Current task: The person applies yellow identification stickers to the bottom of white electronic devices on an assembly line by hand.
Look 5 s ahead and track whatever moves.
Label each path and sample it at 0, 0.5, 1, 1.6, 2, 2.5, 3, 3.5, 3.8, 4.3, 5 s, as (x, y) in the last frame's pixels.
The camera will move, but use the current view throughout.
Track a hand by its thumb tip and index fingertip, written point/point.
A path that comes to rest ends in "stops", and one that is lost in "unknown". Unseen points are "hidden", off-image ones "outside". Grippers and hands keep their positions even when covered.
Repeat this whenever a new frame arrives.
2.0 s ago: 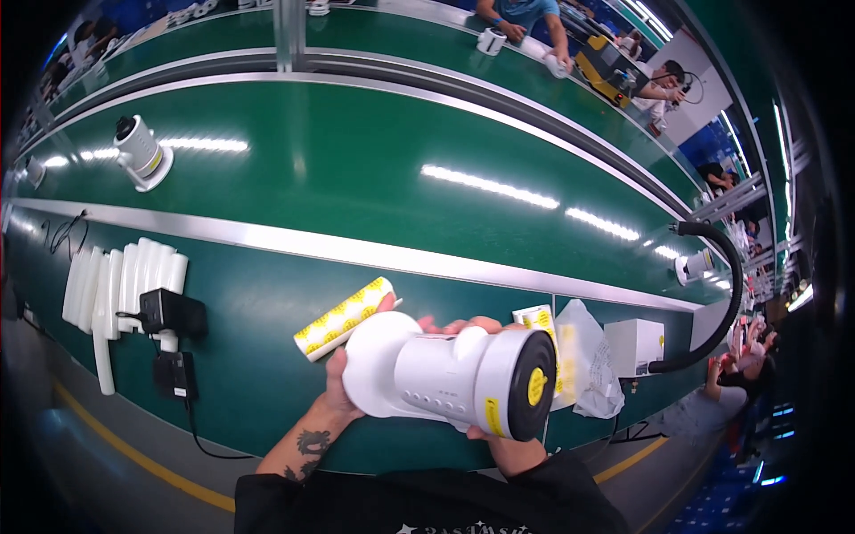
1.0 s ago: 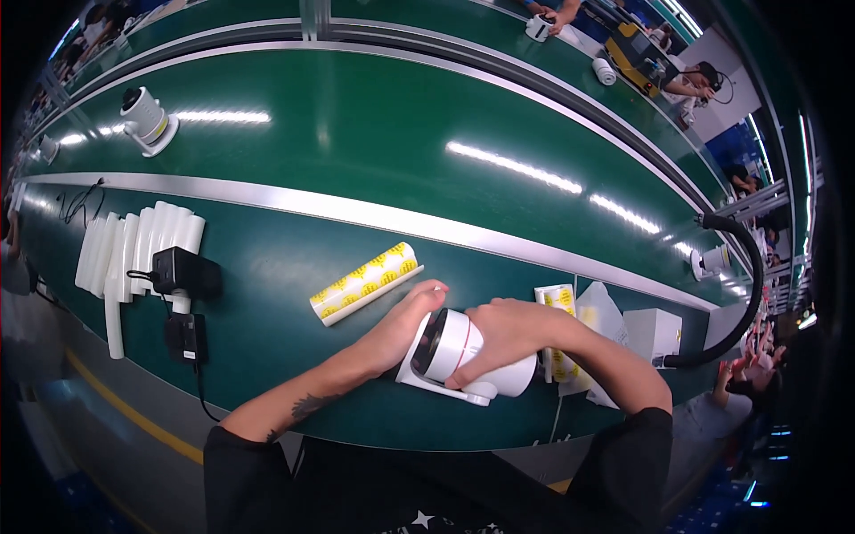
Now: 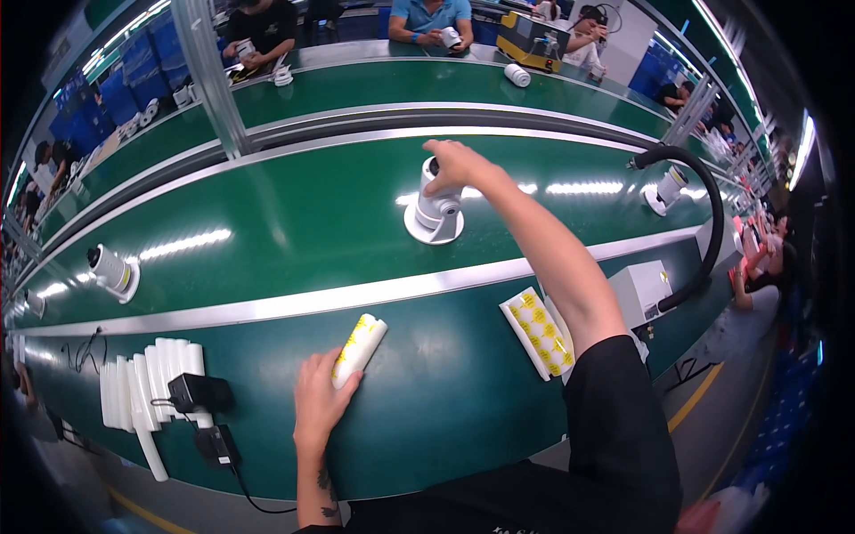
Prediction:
white projector with stand and black end: (437, 200) (390, 209) stops
curled sheet of yellow stickers: (357, 351) (378, 316) (393, 308) (402, 311) stops
left hand: (357, 378)/(336, 351) (369, 326)/(382, 316) (382, 311)/(394, 299) (399, 313)/(407, 303) stops
right hand: (429, 194)/(430, 147) (404, 299)/(403, 292) (395, 302)/(389, 297) (410, 307)/(407, 297) stops

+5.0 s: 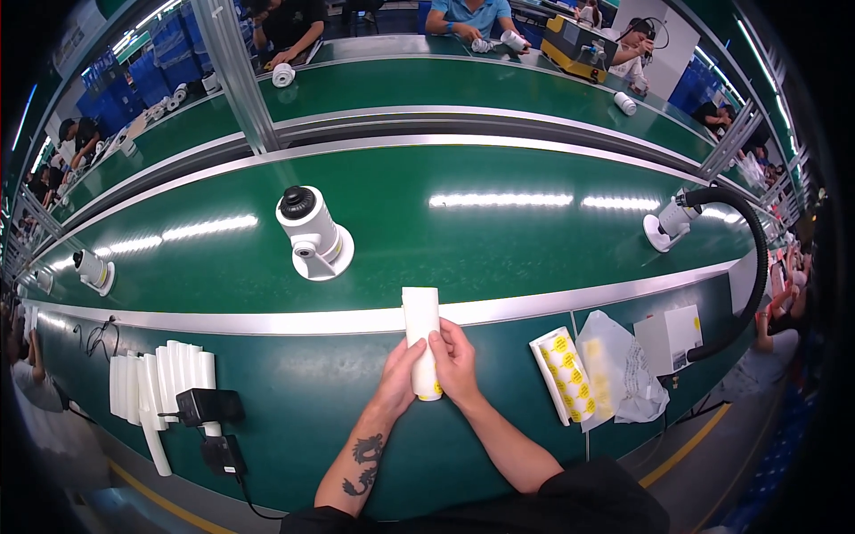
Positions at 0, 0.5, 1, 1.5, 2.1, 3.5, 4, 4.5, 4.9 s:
white projector with stand and black end: (671, 222) (671, 222) (671, 222) (671, 222) (671, 222) (671, 222) (671, 222) (631, 220) (621, 217)
left hand: (421, 341)/(434, 330) (424, 342)/(435, 331) (427, 339)/(439, 329) (432, 339)/(445, 328) (420, 341)/(431, 331) (417, 340)/(431, 332) (417, 336)/(431, 329) (415, 328)/(424, 321) (411, 317)/(429, 313)
right hand: (432, 335)/(431, 320) (433, 336)/(433, 320) (440, 334)/(439, 319) (446, 332)/(444, 318) (433, 335)/(434, 319) (428, 337)/(427, 320) (441, 330)/(442, 313) (613, 230)/(632, 221) (634, 232)/(655, 231)

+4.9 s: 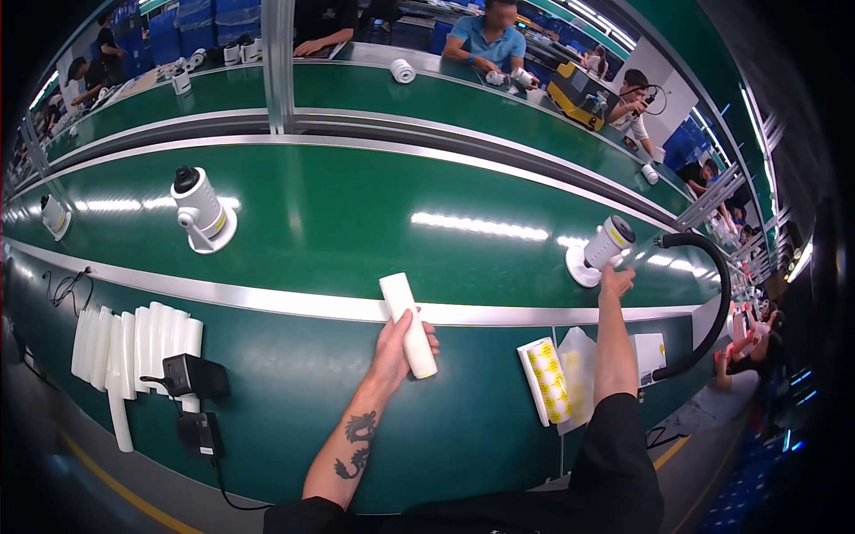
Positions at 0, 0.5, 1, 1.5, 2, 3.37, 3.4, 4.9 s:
curled sheet of yellow stickers: (409, 326) (412, 324) (402, 324) (434, 310) (460, 318) (393, 364) stops
white projector with stand and black end: (601, 250) (597, 255) (501, 378) (450, 423) (448, 420) (455, 420) stops
round yellow sticker: hidden hidden hidden (450, 336) (467, 336) (472, 422) (472, 423) (467, 417)
left hand: (409, 311)/(423, 312) (408, 309)/(423, 309) (404, 317)/(423, 316) (425, 314)/(434, 294) (452, 330)/(463, 301) (443, 441)/(445, 420) (445, 445)/(448, 424) (476, 458)/(475, 425)
right hand: (610, 266)/(630, 268) (595, 273)/(599, 272) (507, 412)/(517, 386) (480, 440)/(475, 418) (476, 340)/(479, 320) (485, 413)/(494, 411) (485, 413)/(494, 411) (499, 412)/(492, 368)

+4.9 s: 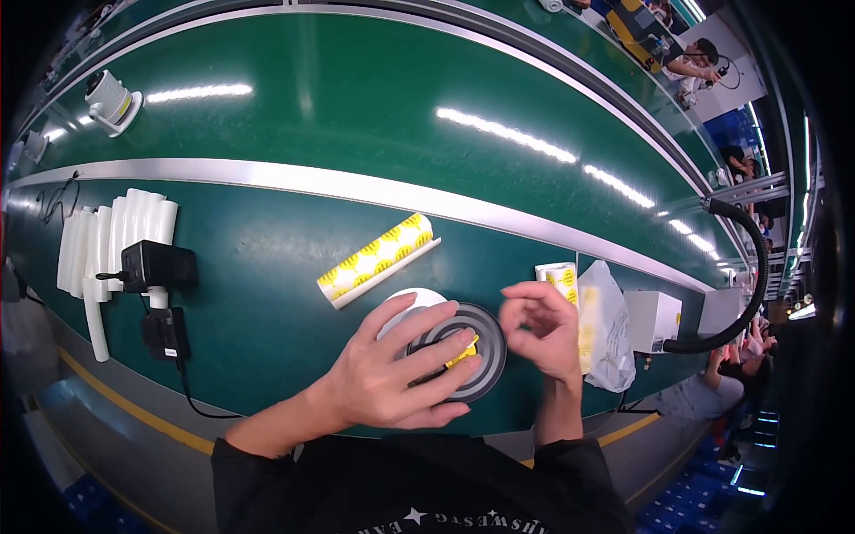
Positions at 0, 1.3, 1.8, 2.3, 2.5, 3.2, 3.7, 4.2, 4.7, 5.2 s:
curled sheet of yellow stickers: (378, 259) (378, 259) (378, 259) (386, 258) (390, 254) (394, 218) (429, 239) (425, 245) (429, 237) (417, 251)
white projector with stand and black end: (448, 347) (484, 371) (472, 366) (549, 163) (536, 155) (533, 87) stops
round yellow sticker: (462, 348) (575, 349) hidden hidden hidden hidden hidden hidden hidden hidden
left hand: (462, 405)/(469, 363) (400, 268)/(457, 264) (431, 281)/(441, 277) (377, 274)/(364, 242) (389, 273)/(376, 240) (375, 216)/(384, 205) (407, 219)/(422, 224) (409, 222)/(426, 228) unknown
right hand: (501, 347)/(503, 287) (511, 436)/(508, 303) (458, 379)/(460, 343) (547, 189)/(553, 143) (529, 179)/(534, 141) (416, 240)/(422, 204) (418, 244)/(412, 221) (411, 245)/(409, 220) (411, 240)/(409, 220) (406, 252)/(400, 218)

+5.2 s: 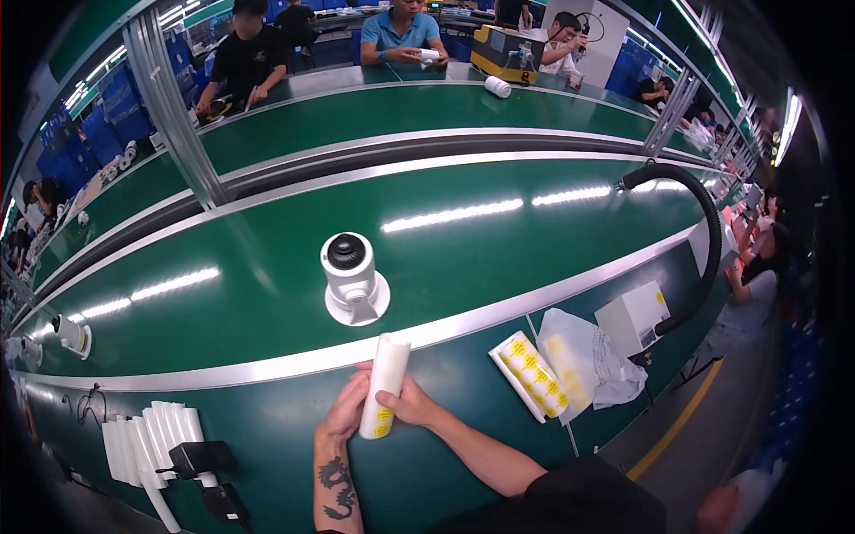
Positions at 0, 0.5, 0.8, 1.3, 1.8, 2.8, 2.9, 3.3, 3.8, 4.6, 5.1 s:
curled sheet of yellow stickers: (385, 387) (377, 380) (386, 381) (388, 378) (392, 376) (389, 375) (390, 374) (389, 375) (388, 373) (404, 366) (400, 364)
left hand: (364, 377)/(381, 368) (363, 375)/(381, 367) (368, 375)/(386, 368) (371, 372)/(389, 365) (378, 371)/(395, 364) (371, 368)/(389, 362) (372, 367)/(389, 361) (370, 366)/(388, 365) (368, 367)/(386, 364) (387, 360)/(402, 348) (382, 360)/(399, 349)
right hand: (372, 394)/(360, 368) (365, 389)/(361, 370) (370, 388)/(366, 368) (373, 387)/(368, 368) (378, 384)/(375, 365) (376, 384)/(371, 360) (376, 383)/(372, 359) (375, 381)/(371, 362) (375, 382)/(370, 361) (391, 371)/(388, 351) (389, 369)/(385, 350)

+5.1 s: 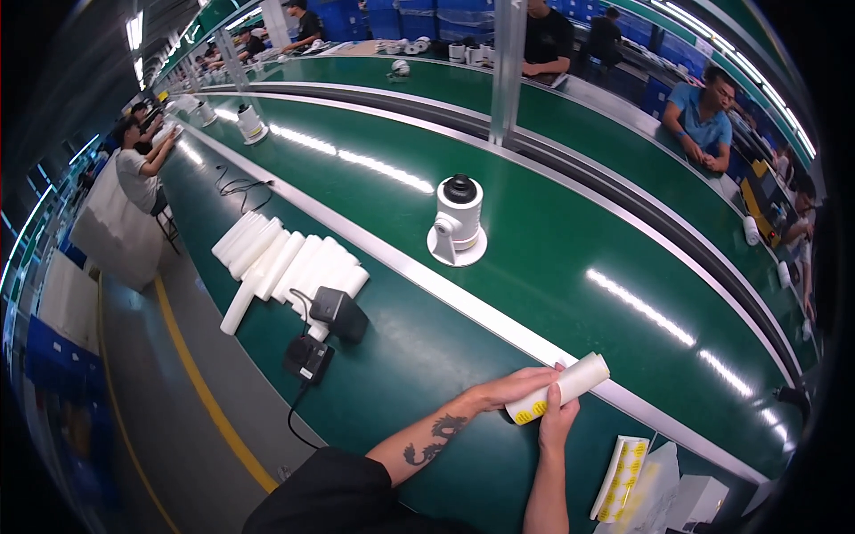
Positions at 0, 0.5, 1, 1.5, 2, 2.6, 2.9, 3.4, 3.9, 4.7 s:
left hand: (556, 375)/(567, 377) (558, 374)/(571, 378) (540, 375)/(550, 376) (536, 368)/(547, 376) stops
right hand: (552, 385)/(556, 369) (556, 386)/(560, 369) (536, 385)/(544, 368) stops

